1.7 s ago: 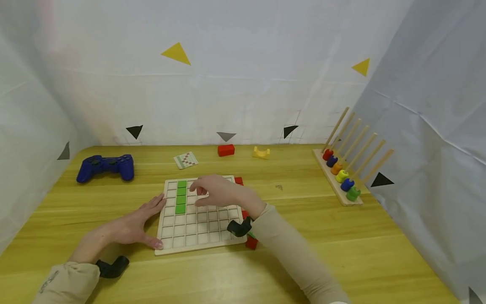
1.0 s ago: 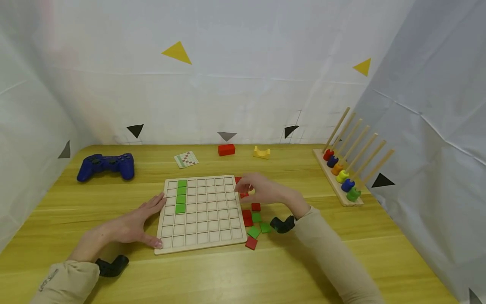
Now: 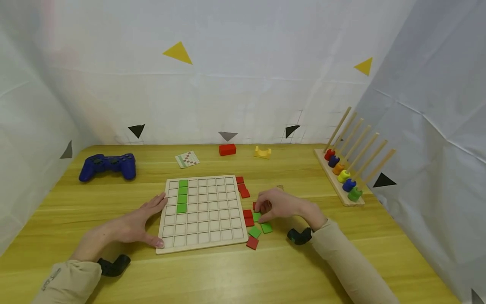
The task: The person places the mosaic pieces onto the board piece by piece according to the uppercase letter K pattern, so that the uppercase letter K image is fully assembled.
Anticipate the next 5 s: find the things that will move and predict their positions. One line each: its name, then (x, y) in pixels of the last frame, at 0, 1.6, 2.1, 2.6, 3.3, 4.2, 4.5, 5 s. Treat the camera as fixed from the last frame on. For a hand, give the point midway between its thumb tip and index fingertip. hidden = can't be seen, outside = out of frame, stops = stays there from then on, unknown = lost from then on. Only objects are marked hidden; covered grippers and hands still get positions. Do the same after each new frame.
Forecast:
green square mosaic tile: (257, 217) (257, 219) (258, 220) (252, 219) (239, 211) (180, 216) stops
right hand: (262, 219) (264, 222) (264, 222) (258, 221) (246, 213) (188, 216) stops

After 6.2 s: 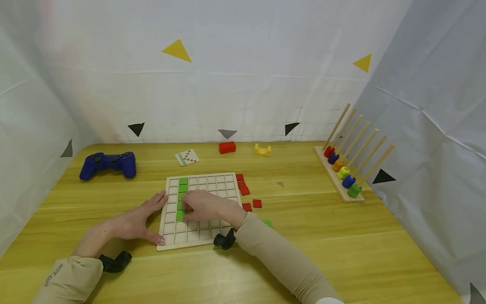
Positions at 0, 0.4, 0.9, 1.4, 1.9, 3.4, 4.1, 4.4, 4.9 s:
right hand: (188, 216) (188, 216) (188, 212) (212, 206) (251, 210) (271, 224) stops

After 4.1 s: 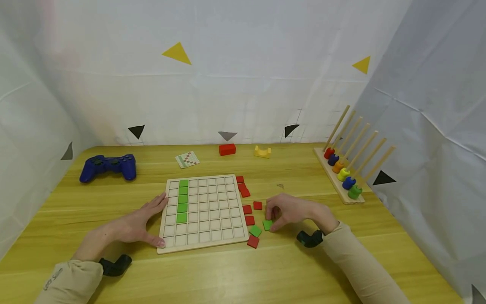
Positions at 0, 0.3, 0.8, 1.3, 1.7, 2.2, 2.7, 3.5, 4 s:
green square mosaic tile: (267, 225) (267, 225) (268, 225) (259, 212) (234, 209) (197, 212) (182, 223) (181, 229) (180, 229)
right hand: (274, 227) (274, 227) (273, 226) (265, 214) (241, 212) (204, 214) (188, 225) stops

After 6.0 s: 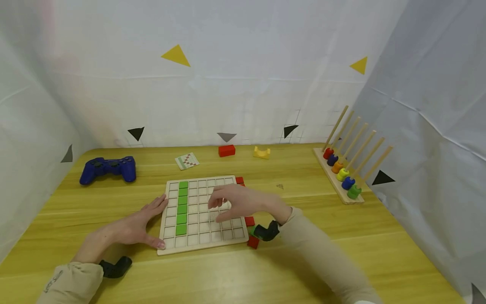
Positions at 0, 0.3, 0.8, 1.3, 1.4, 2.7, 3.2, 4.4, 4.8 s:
green square mosaic tile: (251, 231) (251, 231) (251, 231) (255, 231) (256, 231) (256, 227) (256, 227) (253, 222) (240, 216)
right hand: (218, 217) (244, 216) (263, 219) (261, 233) (260, 234) (263, 228) (263, 227) (260, 224) (247, 219)

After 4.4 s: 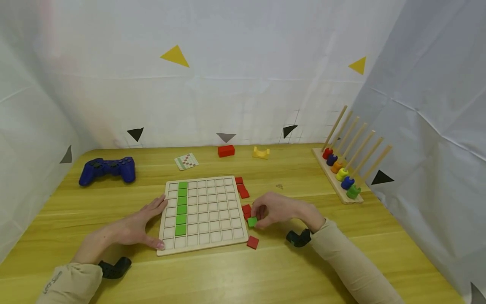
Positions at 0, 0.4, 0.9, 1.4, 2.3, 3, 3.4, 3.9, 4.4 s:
green square mosaic tile: (252, 222) (240, 216) (194, 220) (181, 231) (179, 242) stops
right hand: (259, 224) (247, 219) (202, 223) (190, 234) (188, 243) (188, 241) (188, 241) (207, 210) (254, 194)

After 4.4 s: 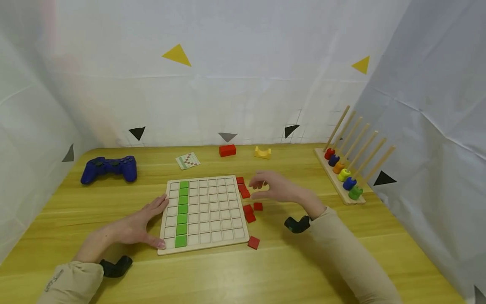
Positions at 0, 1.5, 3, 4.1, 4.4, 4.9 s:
red square mosaic tile: (258, 206) (256, 204) (225, 180) (221, 181) stops
right hand: (255, 194) (264, 206) (233, 182) (228, 183) stops

